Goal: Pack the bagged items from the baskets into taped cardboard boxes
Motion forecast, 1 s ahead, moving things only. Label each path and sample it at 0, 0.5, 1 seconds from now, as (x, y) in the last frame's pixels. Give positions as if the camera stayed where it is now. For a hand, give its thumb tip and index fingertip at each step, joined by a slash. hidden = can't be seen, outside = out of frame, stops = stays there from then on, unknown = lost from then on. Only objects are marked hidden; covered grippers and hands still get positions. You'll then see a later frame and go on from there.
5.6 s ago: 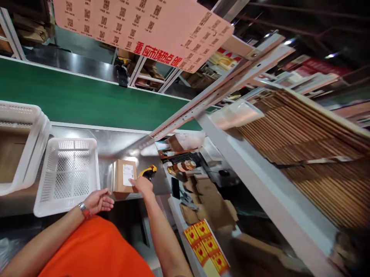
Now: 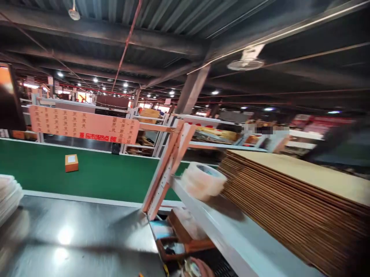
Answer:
drinking bottle with flip lid: hidden (116, 259) (60, 275)

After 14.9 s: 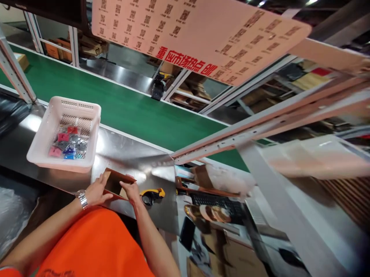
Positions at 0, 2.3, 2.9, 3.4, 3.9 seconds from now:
yellow tape dispenser: (151, 195) (123, 188) (127, 194) (130, 196) (144, 202)
small brown cardboard box: (118, 185) (115, 196) (113, 195) (116, 192) (124, 192)
left hand: (111, 195)/(108, 175) (117, 169)/(113, 178) (108, 176)/(107, 177) (115, 175)/(111, 184) (113, 175)/(110, 183)
right hand: (120, 182)/(124, 175) (131, 187)/(126, 181) (127, 201)/(127, 188) (136, 208)/(134, 195) (144, 207)/(142, 198)

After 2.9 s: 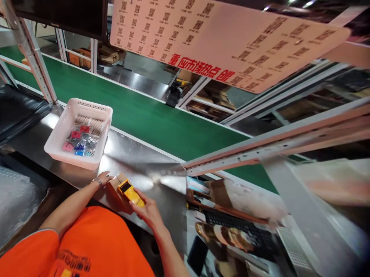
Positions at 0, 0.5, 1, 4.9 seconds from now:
yellow tape dispenser: (131, 194) (133, 197) (147, 207) (157, 191)
small brown cardboard box: (117, 195) (120, 193) (129, 194) (118, 186)
left hand: (114, 176)/(113, 177) (120, 176)/(116, 184) (119, 175)/(115, 183) (103, 191)/(108, 176)
right hand: (130, 201)/(132, 189) (138, 209)/(138, 196) (148, 212)/(146, 203) unknown

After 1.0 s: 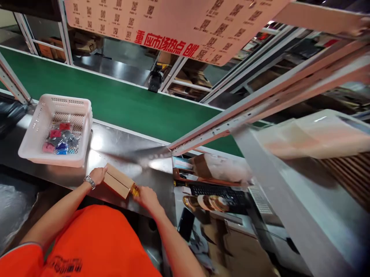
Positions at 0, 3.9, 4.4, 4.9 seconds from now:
yellow tape dispenser: (136, 192) (145, 176) stops
small brown cardboard box: (117, 183) (105, 178) (110, 177) (109, 176)
bunch of bagged red and blue items: (62, 138) hidden (102, 176) (102, 176)
small bagged pink and dark items: (50, 145) (50, 145) (56, 138) (58, 135)
left hand: (106, 167)/(104, 175) (91, 185)/(95, 170) (55, 144)/(63, 137) (63, 138)/(66, 136)

